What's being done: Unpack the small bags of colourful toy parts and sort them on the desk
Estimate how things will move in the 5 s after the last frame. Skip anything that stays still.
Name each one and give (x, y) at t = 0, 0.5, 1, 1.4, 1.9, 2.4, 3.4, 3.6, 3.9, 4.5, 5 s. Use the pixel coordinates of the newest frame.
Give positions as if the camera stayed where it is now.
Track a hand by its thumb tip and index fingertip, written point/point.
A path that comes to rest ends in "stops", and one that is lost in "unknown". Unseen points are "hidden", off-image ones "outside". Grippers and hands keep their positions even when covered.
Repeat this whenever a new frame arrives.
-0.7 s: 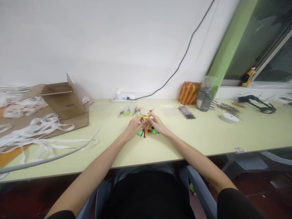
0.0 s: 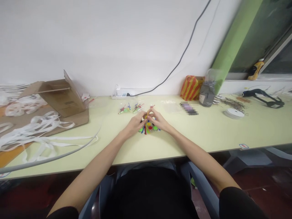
yellow plastic disc: (146, 116) hidden hidden hidden (145, 117) (147, 119) (162, 121) stops
yellow plastic stick: (149, 114) (152, 113) (155, 118) (156, 122) (156, 122) (156, 122) (158, 124) (158, 124) (158, 124) (158, 124) hidden
red plastic disc: (151, 107) (151, 107) (151, 107) (151, 107) (151, 107) (151, 107) (151, 107) (151, 107) (151, 107) (149, 108) (145, 115)
red plastic stick: (152, 106) (152, 106) (152, 106) (152, 106) (152, 106) (152, 106) (152, 106) (152, 106) (152, 106) (148, 104) (144, 112)
left hand: (148, 119)/(148, 118) (149, 118)/(147, 123) (146, 118)/(144, 122) (146, 117)/(144, 119) (148, 120)/(147, 117) (152, 124)/(146, 120) (134, 118)/(134, 120) (135, 118)/(134, 120) (134, 118)/(134, 121) (143, 115)/(143, 111) (149, 118)/(147, 118)
right hand: (147, 117)/(148, 116) (152, 113)/(154, 115) (156, 114)/(160, 118) (158, 119)/(160, 122) (154, 116)/(157, 120) (147, 120)/(148, 120) (163, 124)/(163, 122) (162, 120)/(163, 120) (159, 107)/(155, 103) (150, 107)/(150, 107) (148, 115)/(148, 115)

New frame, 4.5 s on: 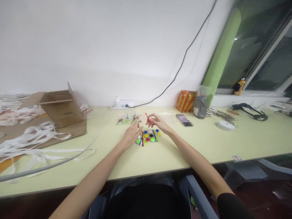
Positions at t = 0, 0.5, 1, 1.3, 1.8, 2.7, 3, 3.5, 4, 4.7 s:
red plastic disc: (148, 120) (144, 127) (144, 129) (146, 130) (145, 129) (141, 129) (139, 127) (140, 129) stops
red plastic stick: (147, 117) (143, 125) (145, 127) (146, 128) (146, 128) (153, 131) (156, 133) (157, 135) stops
left hand: (142, 127)/(142, 123) (147, 130)/(146, 130) (147, 132)/(144, 130) (147, 132)/(145, 131) (147, 132)/(147, 130) (144, 128)/(143, 131) (142, 126)/(141, 129) (143, 128)/(142, 129) (144, 129)/(143, 129) (146, 130)/(144, 129)
right hand: (149, 119)/(148, 119) (147, 127)/(147, 127) (146, 131)/(146, 129) (146, 130)/(147, 130) (147, 129)/(147, 128) (151, 126)/(152, 127) (153, 124)/(155, 129) (156, 130)/(158, 133) (155, 130)/(157, 133) (151, 126)/(152, 129)

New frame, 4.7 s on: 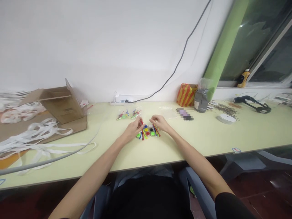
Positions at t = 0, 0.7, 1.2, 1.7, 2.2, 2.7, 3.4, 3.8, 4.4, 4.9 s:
red plastic disc: (141, 123) (166, 128) (162, 130) stops
clear plastic bag: (136, 113) (136, 113) (136, 113) (136, 113) (136, 113) (136, 113) (147, 114) (153, 115) stops
left hand: (145, 125)/(143, 123) (135, 122)/(135, 122) (132, 124)/(132, 126) stops
right hand: (150, 120)/(152, 123) (168, 128)/(167, 129) (163, 132)/(167, 130) (170, 115)/(170, 111) (168, 119)/(167, 116) (160, 118)/(158, 117) (154, 113)/(156, 112) (158, 114)/(161, 111) (161, 116)/(164, 107) (160, 112)/(159, 106)

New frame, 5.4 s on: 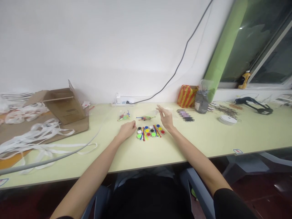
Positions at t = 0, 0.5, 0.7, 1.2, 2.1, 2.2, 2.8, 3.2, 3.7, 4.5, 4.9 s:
clear plastic bag: (151, 114) (150, 113) (145, 109) (143, 107) (144, 103) (139, 105) (133, 115) (143, 109) (165, 108) (169, 112) (169, 114)
left hand: (134, 126)/(134, 127) (134, 126)/(135, 127) (135, 126)/(135, 127) (134, 127)/(135, 127) (137, 122)/(138, 124) (135, 115)/(141, 120) (137, 118)/(136, 109) (142, 120)/(141, 120) (137, 122)/(139, 119) (136, 123)/(139, 120) (136, 124)/(139, 121)
right hand: (160, 111)/(157, 105) (160, 107)/(156, 104) (154, 102)/(147, 99) (153, 99)/(147, 98) (154, 94)/(148, 92) (151, 99)/(145, 96) (146, 119)/(146, 120) (152, 115)/(151, 118) (173, 112)/(171, 114) (166, 117)/(162, 113) (158, 119)/(153, 116)

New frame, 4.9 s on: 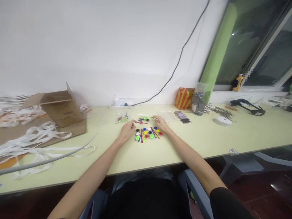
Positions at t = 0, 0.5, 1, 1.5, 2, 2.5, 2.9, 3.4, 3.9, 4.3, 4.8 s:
green plastic disc: (146, 118) (146, 118) (144, 118) (143, 120) (144, 123) (144, 123) (143, 123) (141, 124) (133, 121) (131, 124) (130, 128)
green plastic stick: hidden hidden hidden (145, 121) (145, 122) (146, 122) (145, 122) (144, 122) (150, 117) (156, 115) (156, 115)
left hand: (134, 126)/(137, 123) (134, 126)/(137, 123) (133, 127)/(137, 124) (144, 127)/(143, 123) (142, 126)/(144, 125) (145, 126)/(144, 122) (143, 127)/(145, 124) (143, 126)/(144, 126) (134, 119)/(135, 121) (133, 126)/(135, 123) (133, 130)/(133, 128)
right hand: (156, 121)/(151, 118) (155, 122)/(151, 122) (145, 116)/(146, 117) (143, 122)/(145, 121) (145, 122)/(143, 123) (146, 122)/(145, 121) (144, 124)/(144, 124) (143, 124)/(144, 124) (148, 120)/(150, 121) (153, 116)/(155, 118) (153, 117)/(155, 118)

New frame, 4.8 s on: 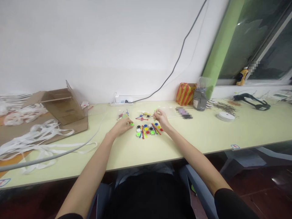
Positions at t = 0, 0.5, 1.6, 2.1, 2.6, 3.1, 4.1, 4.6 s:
green plastic stick: (157, 111) (157, 111) (152, 116) (145, 121) (125, 118) (125, 127) (131, 132) (132, 132)
left hand: (134, 126)/(134, 125) (135, 128)/(136, 127) (132, 120)/(135, 121) (145, 123)/(145, 126) (126, 122)/(124, 126) (126, 128)/(123, 130) (132, 131)/(128, 132) (134, 132)/(128, 133)
right hand: (154, 113)/(156, 114) (154, 113)/(156, 114) (151, 114)/(153, 116) (146, 121)/(144, 121) (150, 116)/(149, 117) stops

